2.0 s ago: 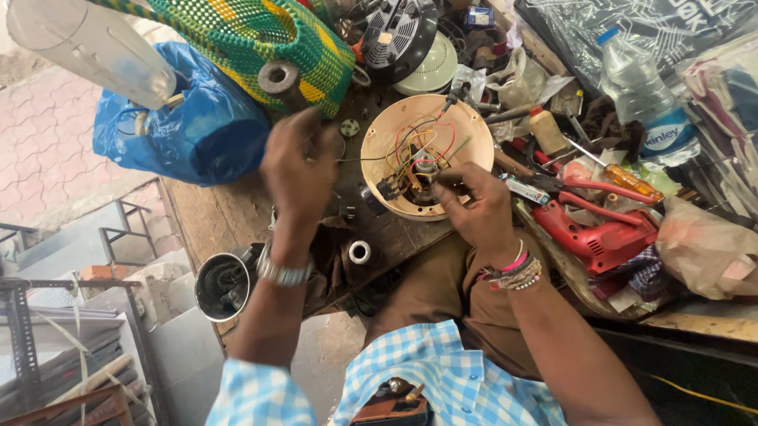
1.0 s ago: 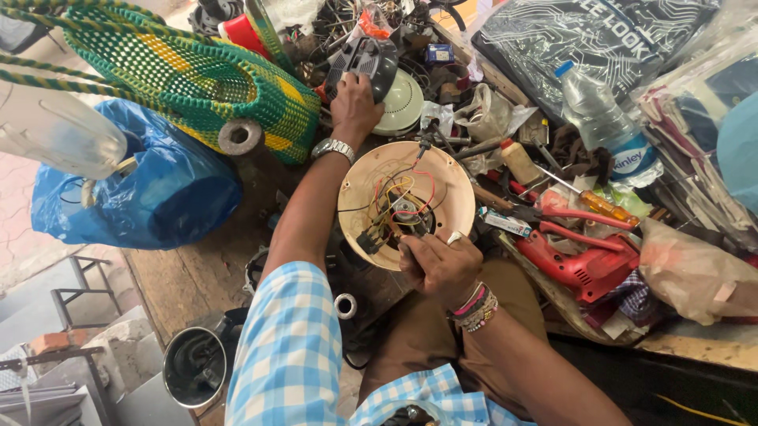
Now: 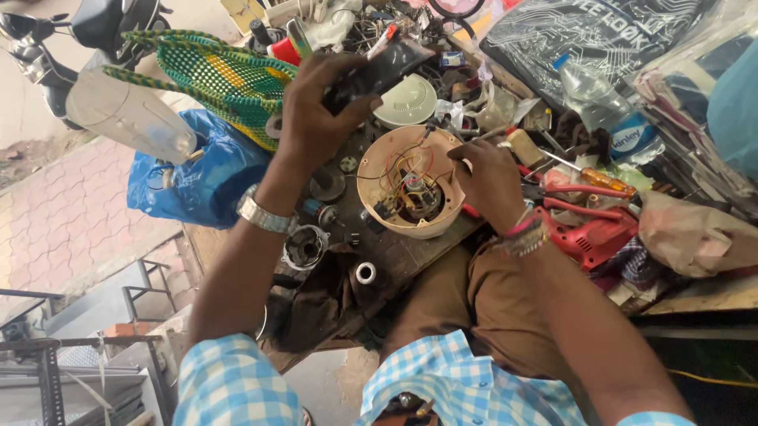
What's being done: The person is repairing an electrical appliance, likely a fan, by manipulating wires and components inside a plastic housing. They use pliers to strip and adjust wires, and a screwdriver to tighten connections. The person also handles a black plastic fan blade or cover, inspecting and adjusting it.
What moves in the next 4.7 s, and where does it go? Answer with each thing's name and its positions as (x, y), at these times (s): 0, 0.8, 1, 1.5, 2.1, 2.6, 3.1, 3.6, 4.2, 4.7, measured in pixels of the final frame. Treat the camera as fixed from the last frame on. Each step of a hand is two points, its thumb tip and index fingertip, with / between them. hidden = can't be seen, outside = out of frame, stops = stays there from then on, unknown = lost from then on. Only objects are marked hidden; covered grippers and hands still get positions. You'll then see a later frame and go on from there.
black round vented base cover: (379, 73) (395, 111) (422, 137) (433, 162) (431, 161) (422, 149) (418, 136) (434, 130) (446, 134) (446, 131)
red-handled pliers: (571, 198) (571, 198) (571, 198) (571, 198) (571, 198) (554, 204) (556, 201) (578, 191) (435, 217) (436, 211)
small thin screwdriver: (471, 157) (461, 185) (444, 172) (435, 182) (490, 178) hidden hidden hidden hidden hidden
left hand: (377, 103)/(360, 59) (399, 133)/(383, 98) (414, 162)/(398, 121) (419, 183)/(407, 142) (393, 191)/(391, 149) (374, 168)/(378, 136) (369, 157)/(373, 116) (383, 157)/(388, 114) (395, 162)/(397, 122) (396, 162)/(398, 121)
right hand: (455, 164)/(452, 155) (471, 189)/(457, 178) (450, 174)/(442, 168) (439, 186)/(431, 182) (499, 185)/(513, 166) (559, 222)/(565, 200) (575, 201)/(579, 193) (582, 222)/(562, 192) (432, 257)/(424, 227) (437, 236)/(422, 218)

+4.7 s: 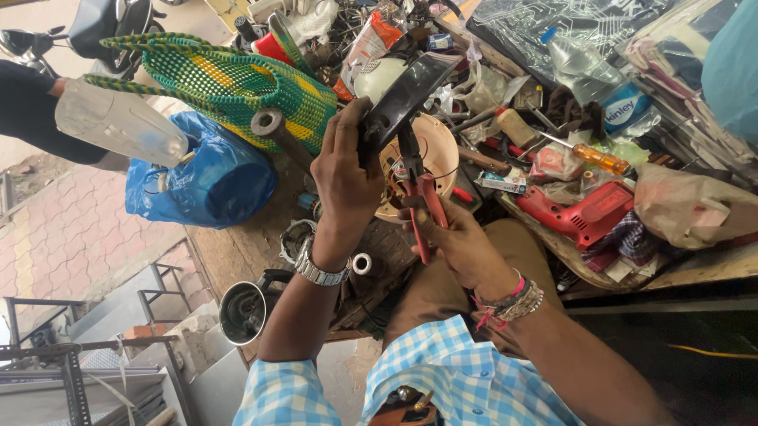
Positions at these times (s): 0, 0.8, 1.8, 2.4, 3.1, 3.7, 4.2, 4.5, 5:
black round vented base cover: (406, 101) (407, 97) (420, 104) (428, 107) (439, 115) (431, 109) stops
red-handled pliers: (418, 189) (444, 169) (436, 182) (453, 176) (466, 182) (465, 180) (461, 178) (461, 180) (478, 190)
left hand: (369, 141)/(363, 97) (367, 141)/(358, 94) (378, 143)/(377, 98) (382, 148)/(383, 100) (387, 151)/(394, 104) (386, 146)/(388, 100) (387, 149)/(388, 100) (388, 150)/(389, 101) (385, 144)/(384, 99)
right hand: (420, 213)/(406, 198) (455, 204)/(457, 168) (431, 211)/(430, 207) (458, 209)/(459, 174) (471, 209)/(472, 177) (463, 219)/(465, 199) (458, 217)/(466, 196) (461, 216)/(466, 203) (475, 225)/(478, 214)

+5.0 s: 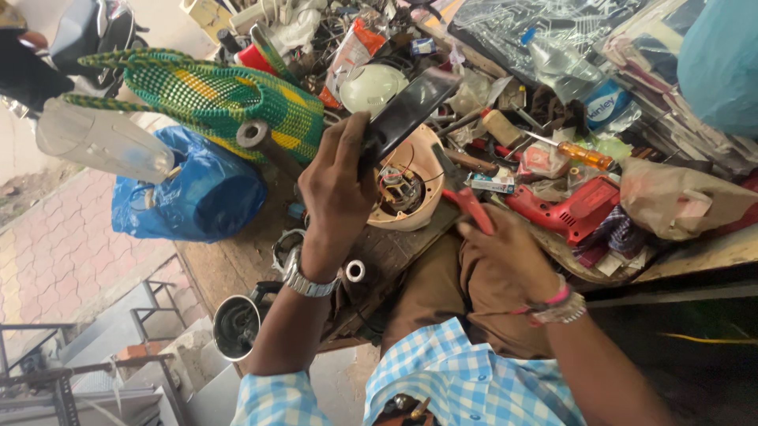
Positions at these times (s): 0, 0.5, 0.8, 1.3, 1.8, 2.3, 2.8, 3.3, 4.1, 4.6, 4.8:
black round vented base cover: (407, 115) (405, 126) (432, 124) (458, 124) (417, 115) (412, 111) (445, 86) (446, 80) (451, 93) (454, 97) (453, 103)
red-handled pliers: (462, 192) (540, 179) (575, 193) (543, 182) (527, 176) (530, 172) (505, 167) (484, 149) (493, 155) (483, 167) (478, 175)
left hand: (367, 152)/(362, 108) (358, 157)/(369, 113) (411, 144)/(425, 97) (394, 173)/(366, 112) (375, 153)/(364, 125) (369, 147)/(357, 126) (393, 115)/(386, 90) (390, 126)/(385, 90) (393, 123)/(395, 91) stops
right hand: (461, 226)/(465, 215) (547, 188)/(559, 148) (454, 127)/(452, 73) (462, 98)/(455, 90) (533, 201)/(545, 170) (553, 200)/(559, 186) (521, 218)/(511, 199) (497, 198)/(490, 173) (501, 176)/(493, 175) (506, 176)/(488, 192) (506, 180)/(490, 200)

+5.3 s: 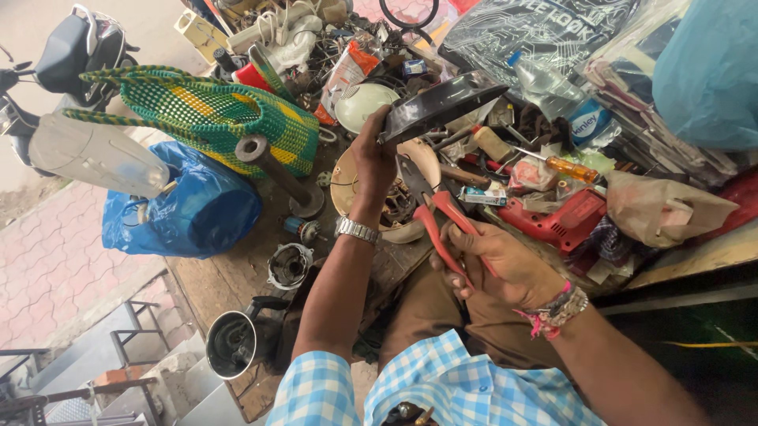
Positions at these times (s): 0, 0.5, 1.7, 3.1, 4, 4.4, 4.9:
red-handled pliers: (438, 211) (472, 175) (484, 137) (468, 172) (477, 165) (475, 164) (474, 156)
right hand: (462, 227)/(440, 235) (483, 199)/(472, 193) (518, 161)/(507, 145) (493, 190)/(480, 194) (502, 180)/(491, 183) (499, 178)/(489, 183) (509, 184)/(493, 159)

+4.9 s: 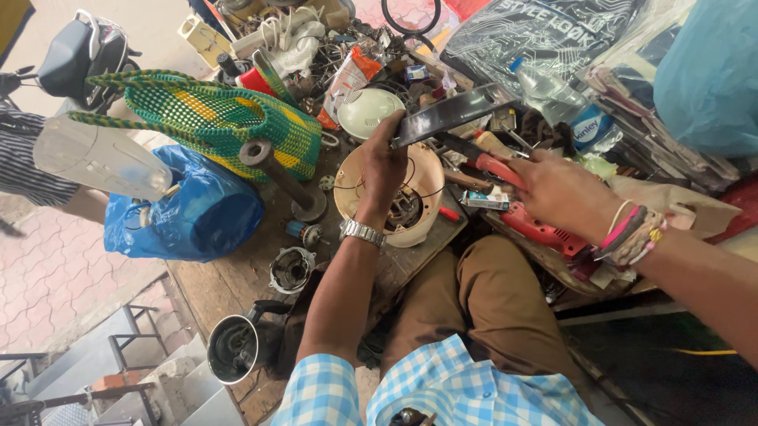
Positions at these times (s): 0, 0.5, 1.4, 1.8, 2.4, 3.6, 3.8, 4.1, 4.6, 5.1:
black round vented base cover: (454, 114) (447, 106) (426, 101) (393, 112) (403, 119) (414, 138) (415, 133) (416, 133) stops
red-handled pliers: (486, 161) (520, 150) (540, 187) (529, 194) (502, 188) stops
small thin screwdriver: hidden hidden hidden hidden (488, 197) (431, 154) stops
left hand: (403, 137)/(402, 111) (394, 132)/(392, 108) (379, 140)/(374, 110) (344, 149)/(342, 117) (358, 155)/(352, 128) (365, 166)/(363, 142) (366, 162)/(365, 135) stops
right hand: (515, 187)/(499, 162) (551, 180)/(545, 172) (559, 214)/(557, 196) (556, 210)/(555, 195) (483, 213)/(480, 199) (421, 161)/(423, 154) (416, 151)/(420, 140) (416, 148)/(417, 137) (414, 151)/(418, 147) (414, 149)/(418, 138)

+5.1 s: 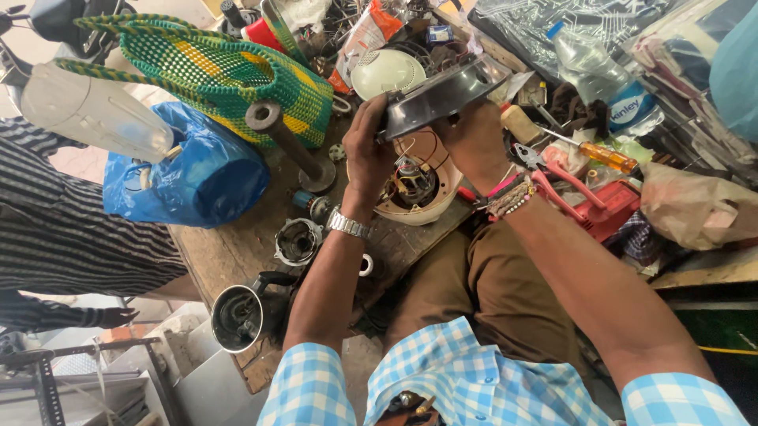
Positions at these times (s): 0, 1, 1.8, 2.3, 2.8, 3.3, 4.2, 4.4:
black round vented base cover: (444, 96) (357, 95) (436, 78) (435, 78) (436, 75) (437, 76) (454, 113) (452, 153)
small thin screwdriver: (450, 120) (394, 120) (453, 114) (453, 99) (460, 97) (489, 110) (535, 150) (520, 212)
left hand: (383, 127)/(386, 97) (311, 129)/(301, 108) (381, 105)/(375, 80) (376, 103)/(371, 79) (377, 102)/(373, 78) (380, 101)/(375, 78) (401, 124)/(405, 102) (402, 172)/(417, 136)
right hand: (434, 117)/(440, 105) (388, 133)/(389, 123) (447, 118)/(444, 113) (445, 98)/(443, 109) (453, 101)/(450, 93) (495, 92)/(488, 79) (532, 156)/(531, 146) (524, 213)/(524, 202)

